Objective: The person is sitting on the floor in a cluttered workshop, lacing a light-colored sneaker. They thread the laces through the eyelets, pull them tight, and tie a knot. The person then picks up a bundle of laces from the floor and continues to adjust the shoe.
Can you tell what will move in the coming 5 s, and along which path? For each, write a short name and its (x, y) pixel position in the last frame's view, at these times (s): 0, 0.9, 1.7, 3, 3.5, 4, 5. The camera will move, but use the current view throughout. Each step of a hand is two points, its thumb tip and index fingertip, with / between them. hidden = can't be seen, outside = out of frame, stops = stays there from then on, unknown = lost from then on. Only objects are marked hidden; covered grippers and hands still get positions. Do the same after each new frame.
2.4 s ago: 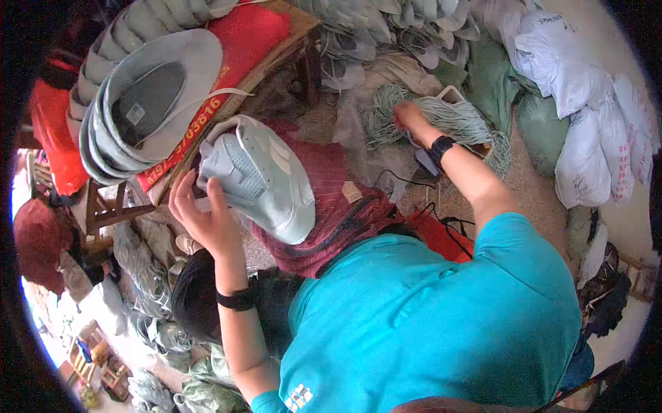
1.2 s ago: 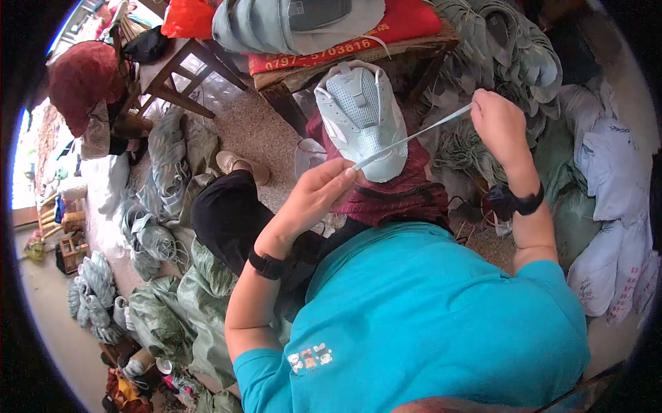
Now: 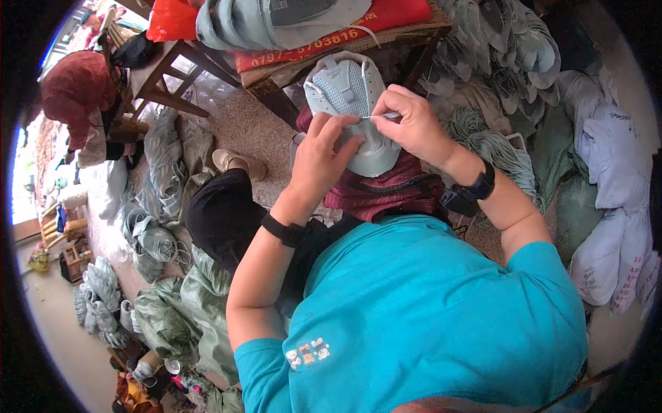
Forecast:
light blue shoelace: (379, 116) (366, 122) (353, 128) (332, 124) (356, 121) (375, 117) (361, 119)
left hand: (360, 142)/(356, 120) (362, 142)/(352, 118) (362, 142)/(343, 120) (178, 202)/(176, 200) (189, 186)/(197, 178) (336, 132)/(344, 140) (336, 128)/(338, 105)
right hand: (378, 119)/(382, 116) (378, 121)/(377, 119) (364, 128)/(365, 120) (395, 122)/(391, 114) (458, 108)/(453, 107) (515, 136)/(513, 131) (386, 108)/(384, 113)

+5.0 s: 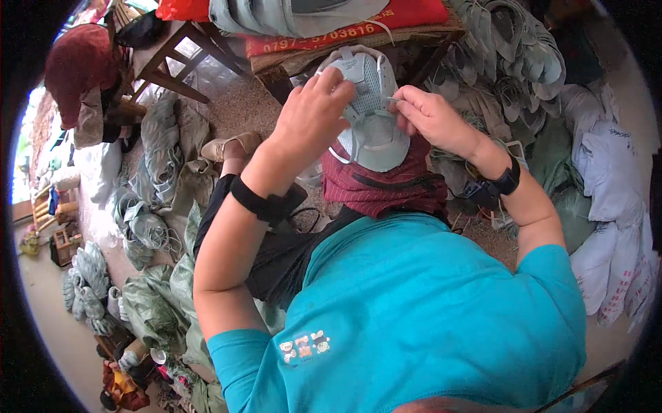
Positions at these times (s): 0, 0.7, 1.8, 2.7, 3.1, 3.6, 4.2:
light blue sneaker upper: (366, 112) (367, 108) (380, 104) (369, 108) (363, 109) stops
light blue shoelace: (370, 114) (371, 112) (380, 105) (369, 82) (366, 89) (431, 132) (344, 97)
left hand: (345, 121)/(350, 97) (354, 119)/(346, 113) (373, 80)/(367, 80) (356, 72)/(359, 68) (354, 67)/(350, 51) (442, 214)/(425, 248) (262, 8)/(304, 52)
right hand: (397, 105)/(394, 110) (389, 109)/(399, 117) (402, 109)/(396, 93) (371, 68)/(370, 70) (361, 56)/(352, 50) unknown

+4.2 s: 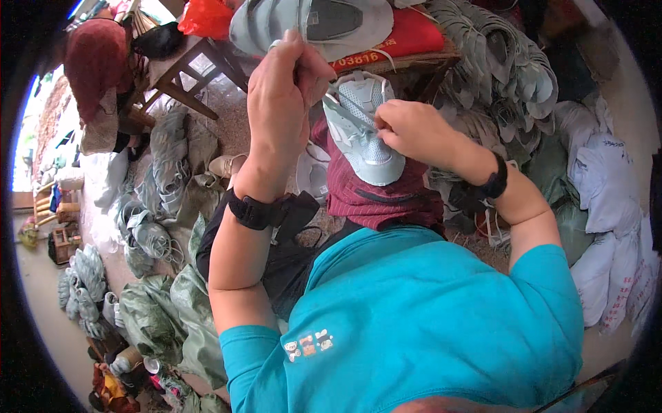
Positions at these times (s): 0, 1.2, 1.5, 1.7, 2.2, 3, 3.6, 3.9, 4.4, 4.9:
light blue shoelace: (352, 119) (343, 120) (328, 93) (363, 127) (369, 130) (374, 128) (372, 130) (375, 129) (373, 128) (372, 121)
left hand: (287, 36)/(321, 78) (247, 22)/(287, 106) (213, 61)/(224, 75) (190, 132)/(190, 135) (193, 176)/(197, 169) (345, 135)/(348, 145) (349, 139)/(338, 145) (356, 138)/(344, 143) (345, 131)/(346, 115) (362, 89)/(369, 99)
right hand: (382, 128)/(383, 123) (381, 175)/(367, 153) (360, 104)/(344, 92) (452, 57)/(441, 48) (501, 134)/(501, 137) (394, 123)/(402, 127) (394, 123)/(397, 116) (395, 124)/(384, 109) (391, 123)/(394, 112) (359, 111)/(372, 120)

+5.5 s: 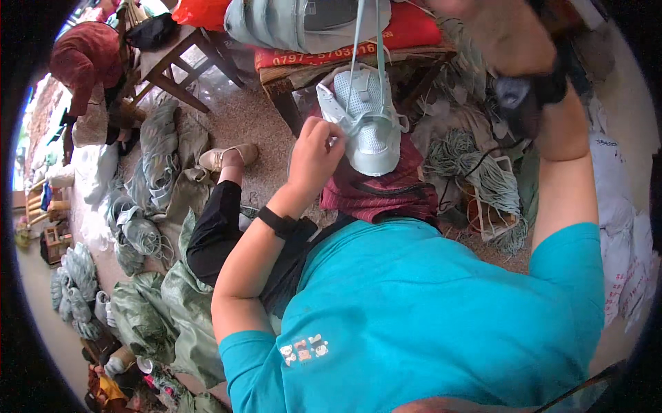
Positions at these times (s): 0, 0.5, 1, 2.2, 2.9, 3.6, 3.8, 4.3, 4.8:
light blue shoelace: (368, 114) (384, 82) (392, 74) (368, 104) (363, 117) (362, 120) (364, 119) (362, 115) (366, 110)
left hand: (341, 140)/(335, 135) (341, 122)/(332, 117) (373, 73)/(369, 67) (187, 88)/(190, 106) (293, 117)/(305, 118) (334, 118)/(333, 125) (342, 117)/(336, 117) (328, 116)/(328, 103) (357, 91)/(354, 101)

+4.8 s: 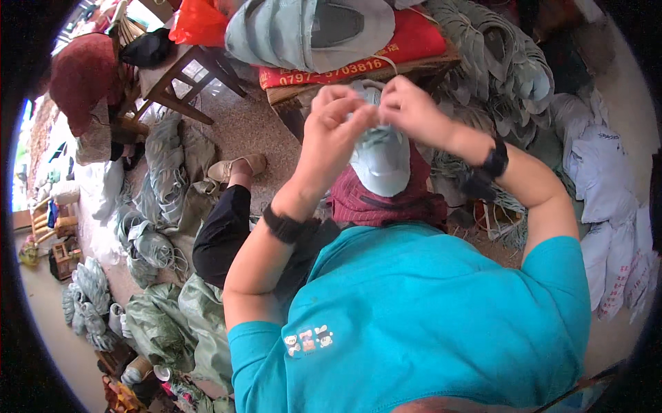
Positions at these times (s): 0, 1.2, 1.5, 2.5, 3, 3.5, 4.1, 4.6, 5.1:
light blue shoelace: (376, 129) (374, 131) (371, 130) (327, 99) (375, 132) (379, 131) (378, 130) (381, 125) (382, 120)
left hand: (368, 115)/(365, 123) (361, 132)/(354, 125) (361, 129)/(355, 122) (359, 127)/(354, 125) (362, 128)/(356, 125) (369, 127)/(366, 120) (366, 124)/(362, 120) (368, 146)/(357, 142) (354, 131)/(343, 123)
right hand: (375, 117)/(378, 116) (383, 120)/(381, 113) (376, 116)/(375, 103) (211, 15)/(195, 19) (386, 124)/(384, 113) (389, 120)/(390, 109) (387, 121)/(390, 111) (449, 62)/(453, 58) (537, 41)/(543, 39)

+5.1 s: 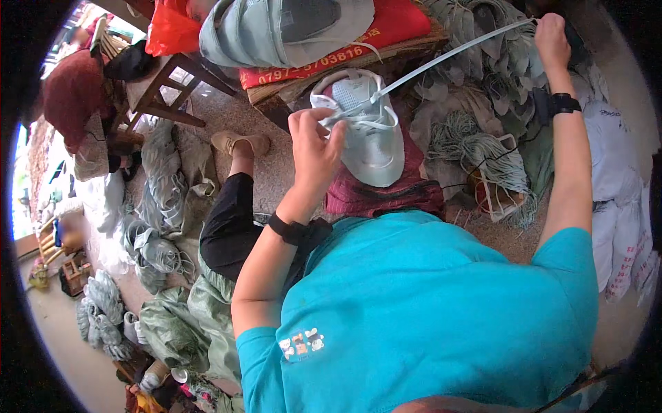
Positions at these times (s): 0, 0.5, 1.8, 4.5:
light blue shoelace: (370, 108) (355, 121) stops
left hand: (340, 124)/(328, 116) (292, 109)/(290, 109) (287, 152)/(286, 150) (327, 123)/(331, 130)
right hand: (530, 16)/(535, 14) (384, 134)/(385, 120) (396, 97)/(394, 93) (373, 102)/(365, 85)

